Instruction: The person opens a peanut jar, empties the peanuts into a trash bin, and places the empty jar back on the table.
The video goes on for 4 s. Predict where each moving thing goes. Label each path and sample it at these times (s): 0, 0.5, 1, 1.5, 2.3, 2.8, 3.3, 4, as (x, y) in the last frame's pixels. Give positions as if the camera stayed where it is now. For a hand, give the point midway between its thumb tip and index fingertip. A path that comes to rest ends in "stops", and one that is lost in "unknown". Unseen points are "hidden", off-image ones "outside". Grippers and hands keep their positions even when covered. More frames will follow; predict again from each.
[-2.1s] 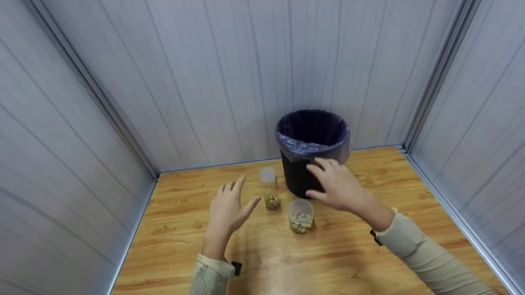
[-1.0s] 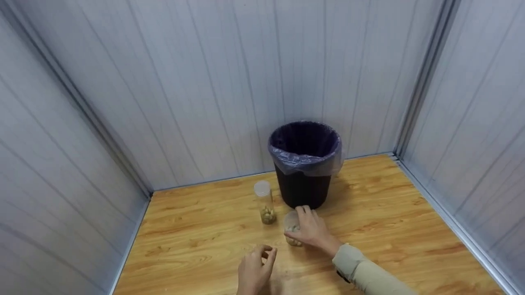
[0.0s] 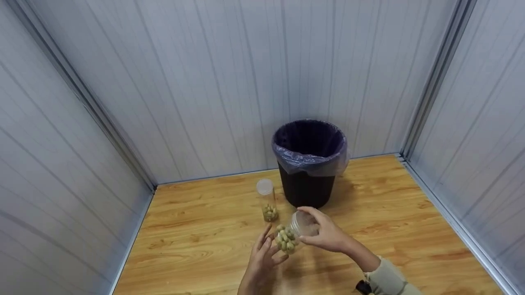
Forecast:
short wide clear peanut jar: (292, 235) (292, 238) (290, 239) (289, 241) (288, 241) (287, 243) stops
large translucent jar lid: (304, 225) (304, 229) (304, 232) (302, 233) (301, 235) stops
left hand: (268, 229) (277, 232) (277, 234) (276, 235) (273, 236) (272, 240) (273, 240) (271, 244)
right hand: (295, 221) (298, 226) (295, 222) (299, 228) (294, 224) (298, 229) (293, 225) (299, 234)

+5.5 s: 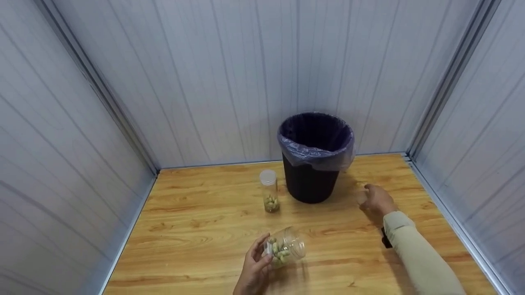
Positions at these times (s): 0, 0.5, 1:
right hand: (360, 195) (358, 161) (331, 151)

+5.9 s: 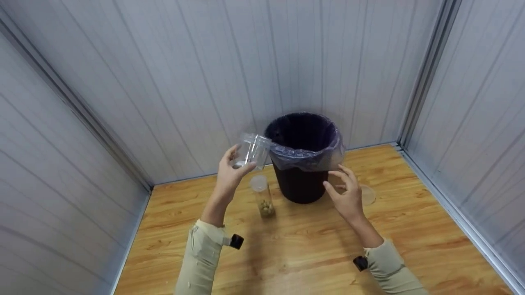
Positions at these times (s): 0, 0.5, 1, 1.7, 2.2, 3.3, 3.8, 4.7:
short wide clear peanut jar: (252, 152) (244, 192) (250, 213) (256, 224) stops
tall narrow clear peanut jar: (263, 200) (263, 200) (263, 200) (263, 200) (263, 200) (268, 205) (287, 223) (291, 214)
small translucent jar lid: (258, 183) (258, 183) (258, 183) (258, 183) (258, 183) hidden hidden (308, 196)
left hand: (245, 152) (240, 194) (247, 215) (253, 226) (246, 233) (243, 231) (237, 231) (258, 220)
right hand: (324, 177) (322, 201) (315, 213) (314, 226) (268, 201) (257, 190) (277, 205) (292, 196)

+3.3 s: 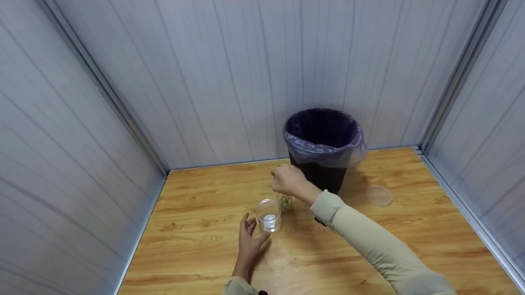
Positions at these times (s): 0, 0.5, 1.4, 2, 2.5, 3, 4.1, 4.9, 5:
tall narrow clear peanut jar: (284, 197) (302, 217) (309, 208) (315, 206) (314, 209) (317, 212) stops
small translucent jar lid: hidden hidden (328, 191) (343, 193) (342, 194) (344, 199) (343, 201) (355, 203) (359, 207)
left hand: (256, 222) (250, 221) (273, 211) (287, 213) (284, 215) (283, 217) (283, 218) stops
right hand: (273, 182) (293, 198) (312, 190) (326, 190) (333, 180) (333, 196) (334, 199) (351, 204) (351, 208)

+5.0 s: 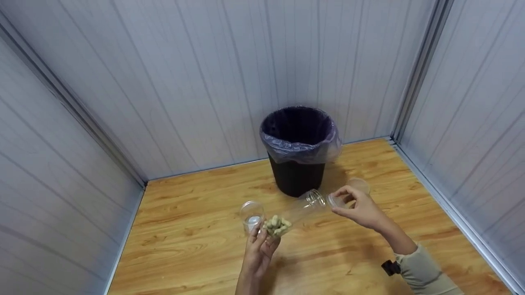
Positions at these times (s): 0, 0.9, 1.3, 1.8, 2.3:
tall narrow clear peanut jar: (295, 212) (293, 213) (292, 213) (285, 213) (286, 213)
small translucent jar lid: (337, 201) (365, 206) (366, 207) hidden hidden
right hand: (331, 202) (361, 203) (361, 205) (358, 185) (324, 141)

